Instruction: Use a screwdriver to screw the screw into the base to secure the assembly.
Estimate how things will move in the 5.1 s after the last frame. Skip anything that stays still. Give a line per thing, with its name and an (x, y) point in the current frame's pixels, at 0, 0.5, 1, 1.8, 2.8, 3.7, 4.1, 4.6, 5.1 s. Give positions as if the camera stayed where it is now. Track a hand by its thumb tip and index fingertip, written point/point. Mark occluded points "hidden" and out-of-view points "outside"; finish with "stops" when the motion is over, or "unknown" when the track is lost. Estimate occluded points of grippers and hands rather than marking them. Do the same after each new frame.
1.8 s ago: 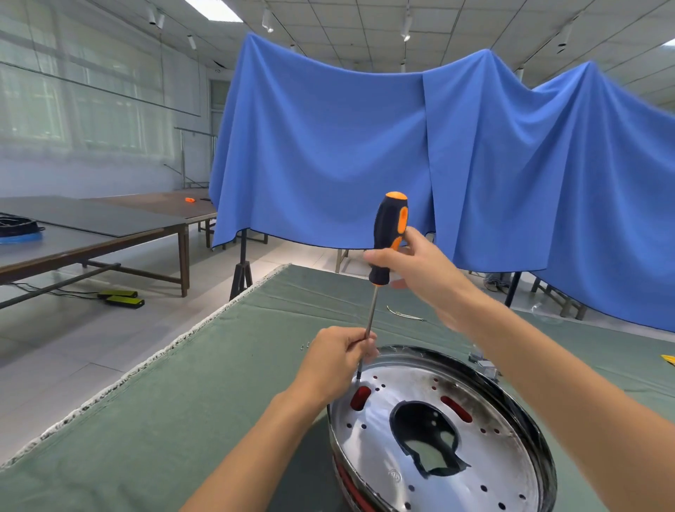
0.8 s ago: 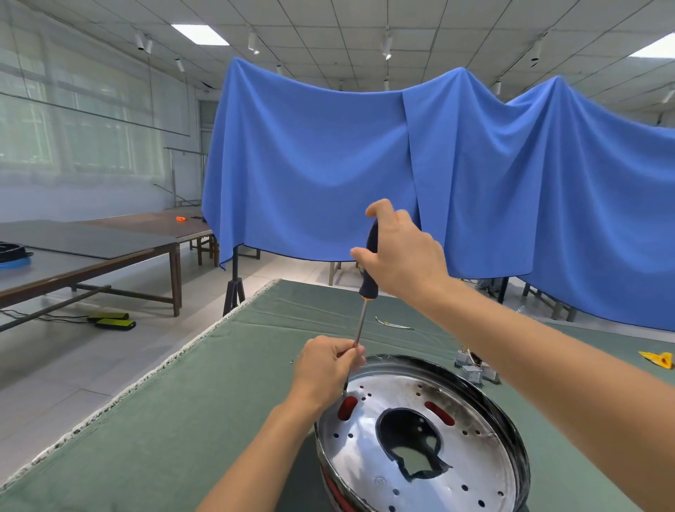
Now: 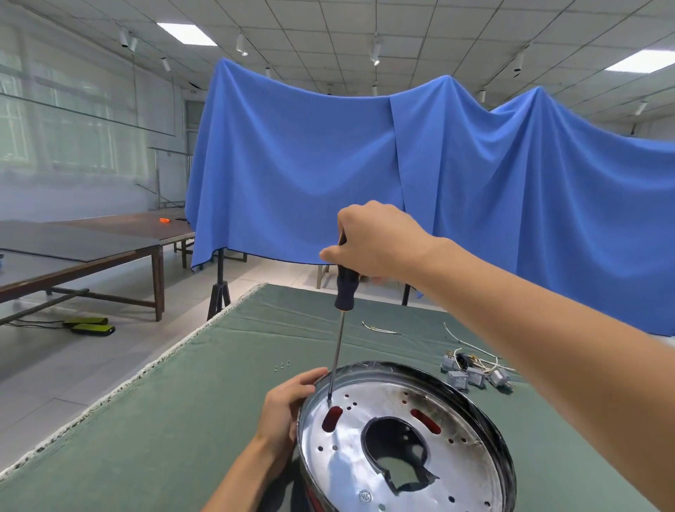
right hand: (330, 246)/(354, 245) (337, 259)/(350, 249) (339, 258)/(366, 262) (327, 261)/(345, 257) (347, 256)/(367, 259) (332, 267)/(348, 265) (337, 255)/(349, 253) (327, 264)/(346, 262) (332, 259)/(348, 258)

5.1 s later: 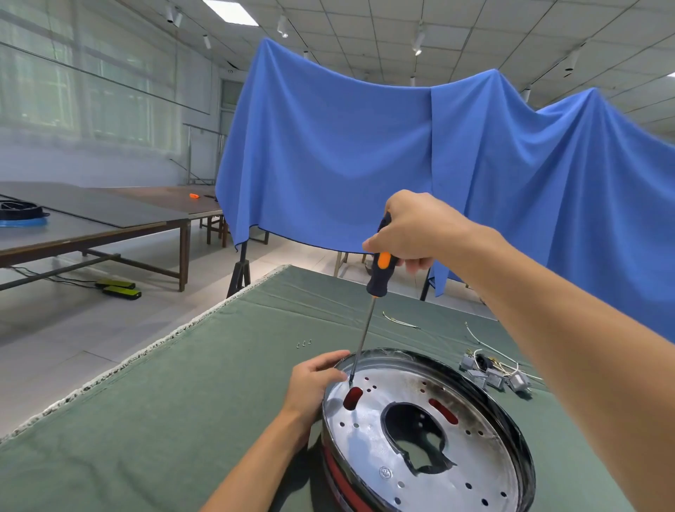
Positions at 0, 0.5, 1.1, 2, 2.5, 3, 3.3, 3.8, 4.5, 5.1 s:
black and orange screwdriver: (378, 286) (386, 288) (381, 288) (386, 352) (381, 366) (384, 367) (385, 365) (351, 372) (348, 377) (351, 378)
left hand: (341, 382)/(353, 359) (339, 388)/(354, 359) (337, 390)/(354, 359) (334, 374)/(351, 364) (298, 345)/(295, 340) (302, 337)/(305, 343) (307, 338)/(313, 339) (265, 339)/(269, 338) (253, 335)/(260, 335) (255, 336)/(262, 337)
right hand: (371, 242)/(388, 242) (380, 245)/(402, 241) (385, 233)/(401, 238) (398, 353)/(419, 343) (379, 385)/(384, 378) (381, 385)/(386, 377) (381, 378)/(387, 377) (364, 393)/(358, 371) (368, 398)/(356, 371) (374, 397)/(361, 378)

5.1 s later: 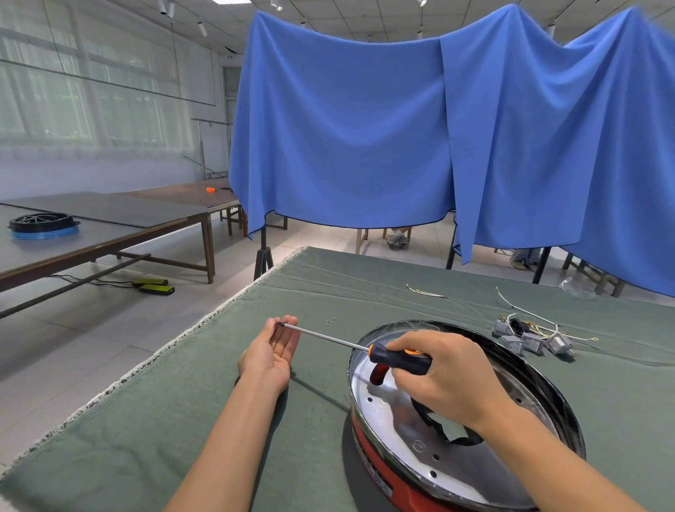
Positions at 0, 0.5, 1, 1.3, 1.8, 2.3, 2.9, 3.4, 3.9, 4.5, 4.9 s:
black and orange screwdriver: (377, 353) (375, 354) (374, 354) (376, 354) (379, 354) (379, 356) (400, 343) (426, 312) (561, 314) (563, 299) (549, 309)
small metal screw: (278, 323) (277, 326) (278, 323) (278, 321) (281, 322) (277, 317) (310, 305) (325, 254) (418, 292) (458, 287) (449, 297)
left hand: (277, 319)/(284, 319) (275, 319)/(283, 319) (274, 318)/(282, 317) (274, 316)/(281, 317) (280, 317)/(285, 321) (274, 309)/(284, 313) (337, 302)/(343, 315) (356, 268)/(375, 280) (462, 290)/(485, 303) (467, 378)/(471, 320) (477, 381)/(479, 324)
right hand: (402, 370)/(386, 352) (401, 372)/(384, 353) (398, 372)/(378, 359) (392, 369)/(379, 359) (400, 373)/(381, 361) (393, 370)/(388, 361) (417, 353)/(410, 344) (486, 337)/(440, 318) (536, 296)/(541, 303) (534, 280)/(536, 294) (520, 291)/(523, 302)

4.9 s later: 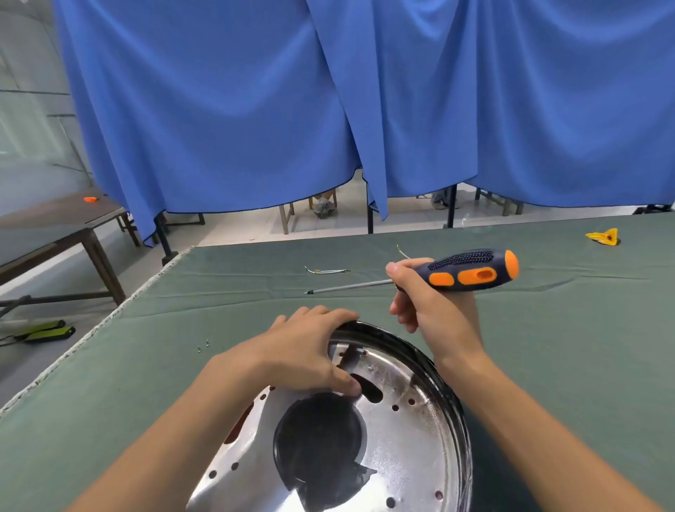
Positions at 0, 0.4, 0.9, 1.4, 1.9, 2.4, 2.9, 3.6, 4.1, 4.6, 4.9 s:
black and orange screwdriver: (422, 277) (423, 278) (420, 279) (418, 279) (419, 280) (419, 278) (418, 280) (448, 266) (505, 258) (466, 254) (455, 252)
small metal screw: (308, 292) (307, 295) (308, 299) (306, 303) hidden hidden hidden hidden (359, 370) stops
left hand: (364, 382)/(363, 306) (362, 375)/(359, 309) (360, 380)/(362, 319) (346, 345)/(357, 325) (316, 331)/(341, 328) (326, 324)/(338, 326) (325, 326)/(336, 327) (351, 343)/(336, 306) (358, 361)/(359, 362) (354, 358)/(357, 351) (353, 357)/(357, 347)
right hand: (388, 262)/(393, 276) (386, 265)/(391, 277) (386, 268)/(391, 279) (384, 269)/(389, 283) (387, 269)/(390, 282) (384, 269)/(390, 282) (385, 270)/(389, 282) (407, 253)/(422, 276) (458, 248)/(516, 299) (434, 254)/(469, 284) (425, 254)/(462, 283)

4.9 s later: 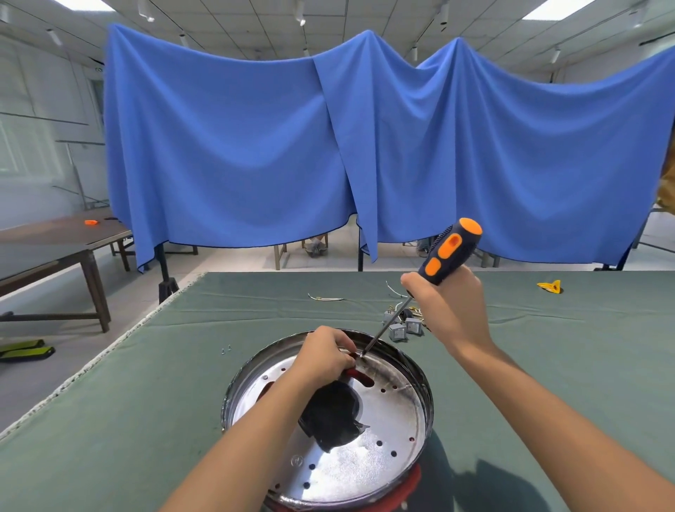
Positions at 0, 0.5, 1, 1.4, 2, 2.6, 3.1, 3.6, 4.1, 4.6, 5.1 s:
black and orange screwdriver: (425, 277) (390, 264) (356, 251) (363, 260) (355, 260) (359, 260) (353, 261) (373, 259) (378, 261) (367, 261) (365, 262)
left hand: (352, 357)/(355, 351) (351, 355)/(357, 349) (369, 332)/(366, 338) (364, 332)/(353, 351) (366, 313)/(362, 328) (367, 306)/(364, 315) (336, 345)/(332, 357) stops
right hand: (407, 277)/(429, 295) (376, 266)/(401, 275) (328, 245)/(363, 252) (343, 233)/(355, 232) (338, 216)/(356, 195) (348, 205)/(365, 206) (339, 221)/(339, 217) (366, 212)/(377, 212) (360, 221)/(381, 219) (355, 217)/(368, 220) (347, 214)/(362, 216)

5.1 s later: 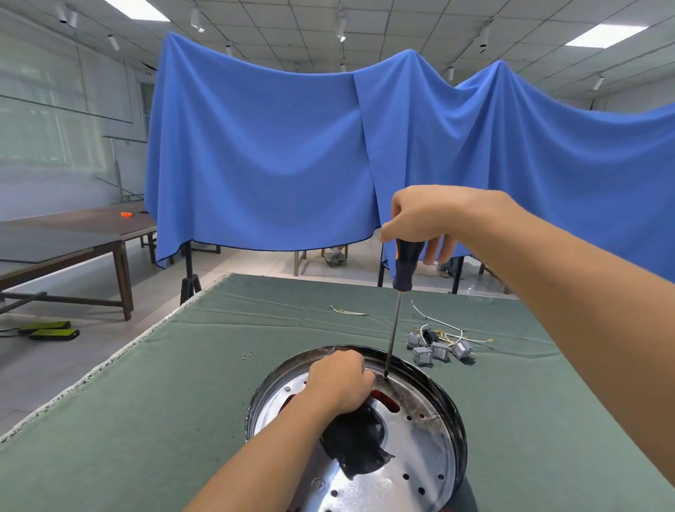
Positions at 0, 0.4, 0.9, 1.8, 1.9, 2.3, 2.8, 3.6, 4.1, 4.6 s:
black and orange screwdriver: (403, 282) (401, 284) (398, 285) (403, 283) (409, 285) (420, 284) (407, 286) (400, 283) (402, 284) (413, 269)
right hand: (389, 231)/(403, 235) (386, 245)/(397, 242) (391, 241)/(399, 243) (402, 243)/(409, 242) (406, 236)/(415, 238) (418, 246)/(436, 246) (397, 247)/(420, 241) (389, 237)/(409, 236) (390, 245)/(409, 238) (416, 222)/(434, 222)

